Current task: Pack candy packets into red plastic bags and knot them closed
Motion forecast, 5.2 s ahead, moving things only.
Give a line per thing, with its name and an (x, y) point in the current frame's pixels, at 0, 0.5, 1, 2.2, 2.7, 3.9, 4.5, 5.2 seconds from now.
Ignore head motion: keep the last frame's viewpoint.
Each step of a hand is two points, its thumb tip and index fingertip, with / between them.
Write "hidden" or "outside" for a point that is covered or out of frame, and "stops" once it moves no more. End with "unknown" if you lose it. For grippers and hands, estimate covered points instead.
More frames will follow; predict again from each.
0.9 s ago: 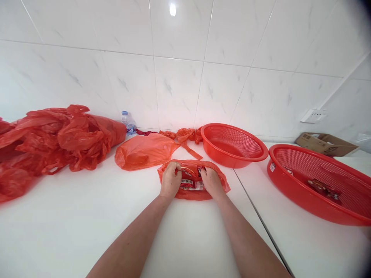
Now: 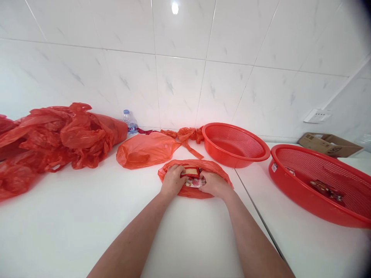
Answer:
red plastic bag with candy: (194, 180) (195, 180) (195, 180) (195, 190) (190, 168) (193, 195) (193, 171) (185, 186)
red candy packets: (191, 171) (190, 171) (191, 172) hidden hidden (180, 186) hidden hidden
left hand: (186, 178)/(185, 175) (185, 172)/(183, 173) (185, 170)/(184, 172) (167, 195)/(170, 191) (144, 146)/(154, 148) (167, 197)/(165, 170) (170, 159)/(172, 157) (173, 164)/(176, 168)
right hand: (201, 189)/(201, 183) (208, 186)/(202, 181) (205, 184)/(198, 175) (220, 203)/(216, 194) (248, 175)/(239, 176) (226, 213)/(217, 184) (231, 148)/(223, 144) (191, 170)/(185, 166)

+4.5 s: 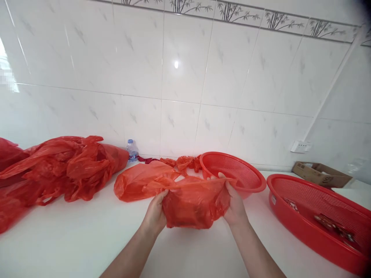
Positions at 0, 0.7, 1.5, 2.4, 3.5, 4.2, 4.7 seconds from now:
red plastic bag with candy: (193, 203) (185, 221) (191, 227) (192, 226) (204, 216) (178, 220) (74, 222)
left hand: (171, 190)/(172, 188) (172, 195)/(176, 199) (185, 210)/(192, 211) (186, 210)/(188, 216) (204, 235)/(198, 214) (160, 224)/(175, 207) (61, 230)/(63, 211)
right hand: (227, 180)/(220, 175) (190, 202)/(184, 197) (193, 197)/(191, 208) (197, 207)/(189, 199) (206, 198)/(204, 195) (201, 202)/(200, 203) (200, 204)/(198, 207)

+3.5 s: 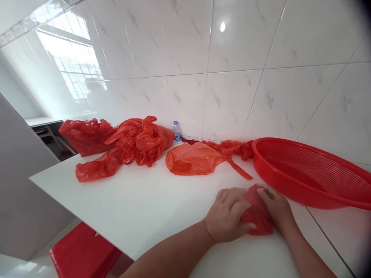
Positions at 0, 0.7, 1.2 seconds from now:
red plastic bag with candy: (257, 211) (225, 205) (143, 180)
left hand: (259, 231)/(252, 207) (205, 202)/(221, 191) (137, 183)/(136, 171)
right hand: (259, 191)/(255, 186) (252, 193)/(249, 194) (251, 195)/(246, 198)

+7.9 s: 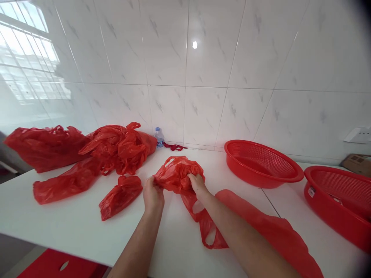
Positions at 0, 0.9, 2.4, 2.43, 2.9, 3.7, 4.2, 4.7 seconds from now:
small crumpled red plastic bag: (179, 175) (187, 181) (196, 206) (195, 209) (207, 208) (199, 223) (203, 216) (208, 211)
left hand: (157, 177)/(156, 179) (184, 181)/(182, 177) (195, 185)/(195, 185) (197, 186)/(197, 185) (181, 190)/(179, 189) (195, 184)/(191, 177) (200, 189)/(201, 191) (202, 208)/(210, 187)

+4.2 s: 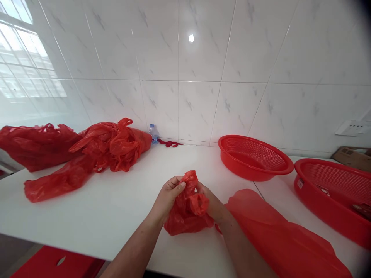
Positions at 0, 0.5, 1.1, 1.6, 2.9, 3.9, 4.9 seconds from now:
small crumpled red plastic bag: (188, 208) (196, 204) (189, 210) (193, 220) (191, 211) (191, 199) (193, 188)
left hand: (188, 183)/(190, 185) (191, 201)/(199, 181) (186, 190)/(188, 193) (193, 194)/(188, 198) (182, 199)/(183, 205) (170, 200)/(167, 206) (179, 194)/(184, 188)
right hand: (189, 203)/(186, 189) (192, 189)/(192, 192) (195, 191)/(188, 190) (199, 194)/(194, 187) (202, 185)/(203, 183) (212, 178)/(215, 183) (213, 198)/(215, 188)

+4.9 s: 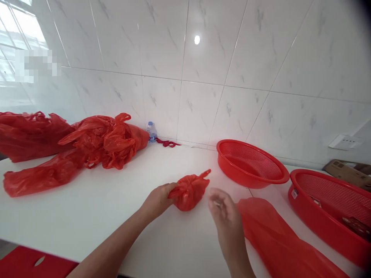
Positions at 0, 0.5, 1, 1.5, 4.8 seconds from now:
flat red plastic bag: (275, 239) (275, 239) (275, 239) (237, 215) (213, 194)
small crumpled red plastic bag: (189, 192) (200, 149) (205, 148) stops
left hand: (173, 197)/(180, 191) (190, 152)/(191, 150) (211, 189)/(211, 181) (202, 185)/(204, 182) (188, 184)/(200, 179)

